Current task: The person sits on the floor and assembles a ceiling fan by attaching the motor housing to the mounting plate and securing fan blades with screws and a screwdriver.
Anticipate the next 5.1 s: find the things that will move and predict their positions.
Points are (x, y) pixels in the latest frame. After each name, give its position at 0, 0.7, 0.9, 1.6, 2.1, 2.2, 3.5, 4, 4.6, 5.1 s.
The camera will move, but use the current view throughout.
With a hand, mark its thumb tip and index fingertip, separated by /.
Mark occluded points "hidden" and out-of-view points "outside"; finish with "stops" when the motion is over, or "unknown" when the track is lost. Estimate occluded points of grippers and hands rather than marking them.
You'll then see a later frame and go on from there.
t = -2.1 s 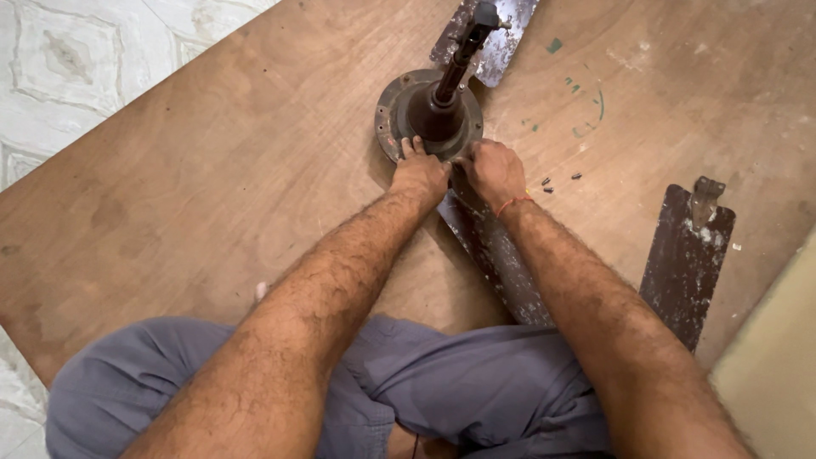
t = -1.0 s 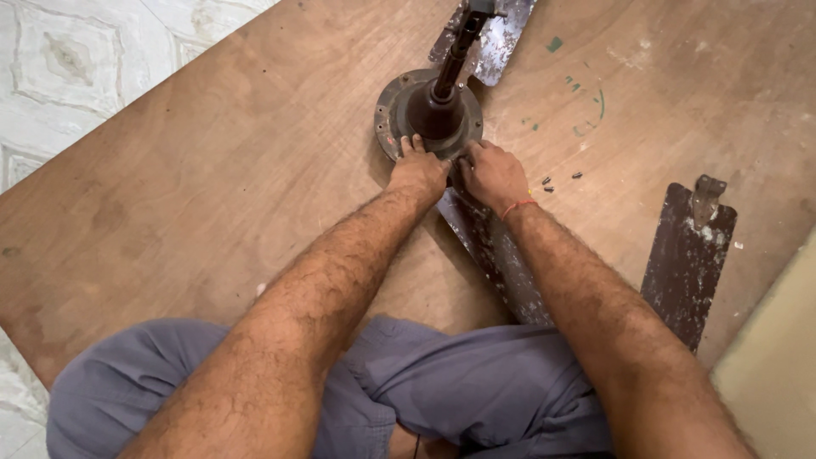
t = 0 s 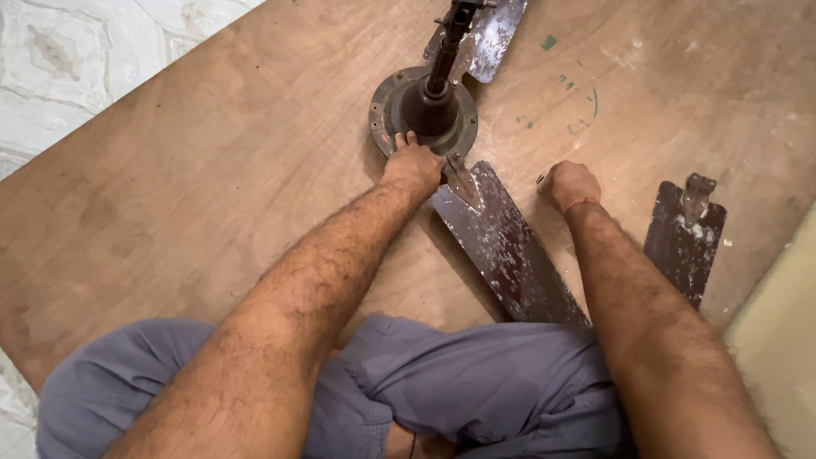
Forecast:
small dark screw: hidden (542, 184) (544, 185) (458, 156) hidden hidden hidden hidden hidden hidden
left hand: (443, 158)/(425, 151) (434, 163)/(425, 156) (439, 158)/(423, 153) (428, 161)/(425, 159) (422, 164)/(421, 159) (422, 167)/(421, 161) (427, 169)/(420, 152) (423, 163)/(420, 153) stops
right hand: (545, 184)/(553, 182) (547, 180)/(552, 179) (546, 184)/(551, 181) (464, 160)/(463, 152) (445, 166)/(445, 161) (444, 167)/(445, 163) (448, 165)/(442, 159) (450, 164)/(441, 160) (445, 172)/(446, 154) (445, 171)/(450, 157)

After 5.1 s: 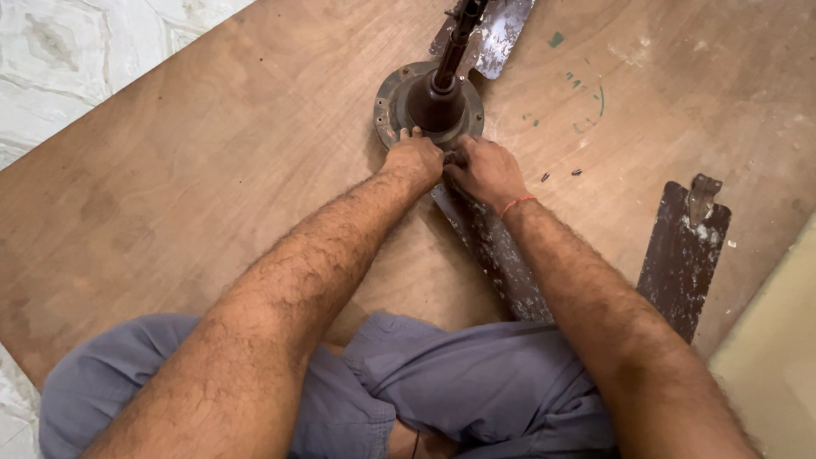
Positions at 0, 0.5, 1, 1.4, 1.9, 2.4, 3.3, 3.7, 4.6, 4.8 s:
yellow-handled screwdriver: hidden hidden hidden hidden hidden hidden (544, 204) (542, 203) (491, 131) (488, 138)
left hand: (433, 158)/(429, 152) (434, 160)/(429, 148) (435, 160)/(430, 151) (433, 157)/(430, 150) (438, 157)/(433, 149) (433, 153)/(432, 143) (445, 159)/(455, 157) (446, 161)/(450, 161) (451, 160)/(453, 157) (447, 163)/(456, 158)
right hand: (453, 167)/(457, 153) (450, 162)/(454, 154) (450, 166)/(459, 152) (449, 163)/(457, 154) (450, 162)/(460, 154) (451, 160)/(459, 155) (538, 150)/(533, 179) (529, 144)/(536, 154) (496, 132)/(501, 127) (492, 140)/(492, 132)

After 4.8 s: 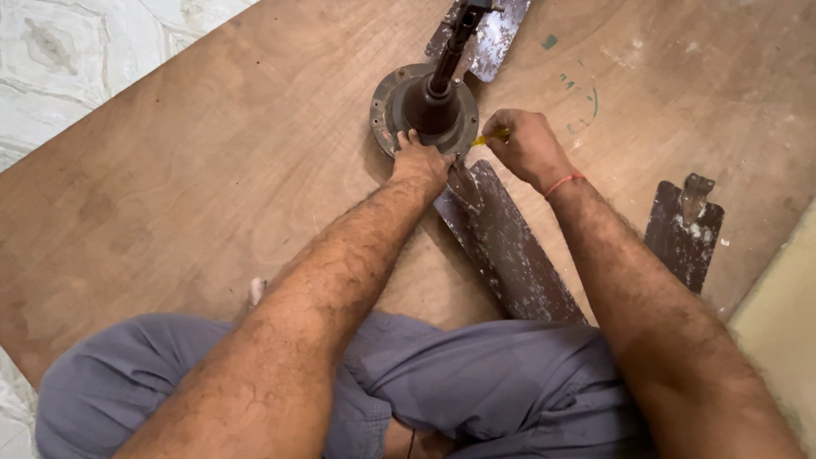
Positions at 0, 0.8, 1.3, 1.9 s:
yellow-handled screwdriver: (485, 139) (473, 151) stops
left hand: (443, 163)/(451, 159) (443, 167)/(454, 163) (444, 166)/(449, 163) (454, 161)/(429, 153)
right hand: (488, 141)/(489, 132) (487, 143)/(475, 146) (480, 144)/(474, 144) (471, 139)/(492, 135)

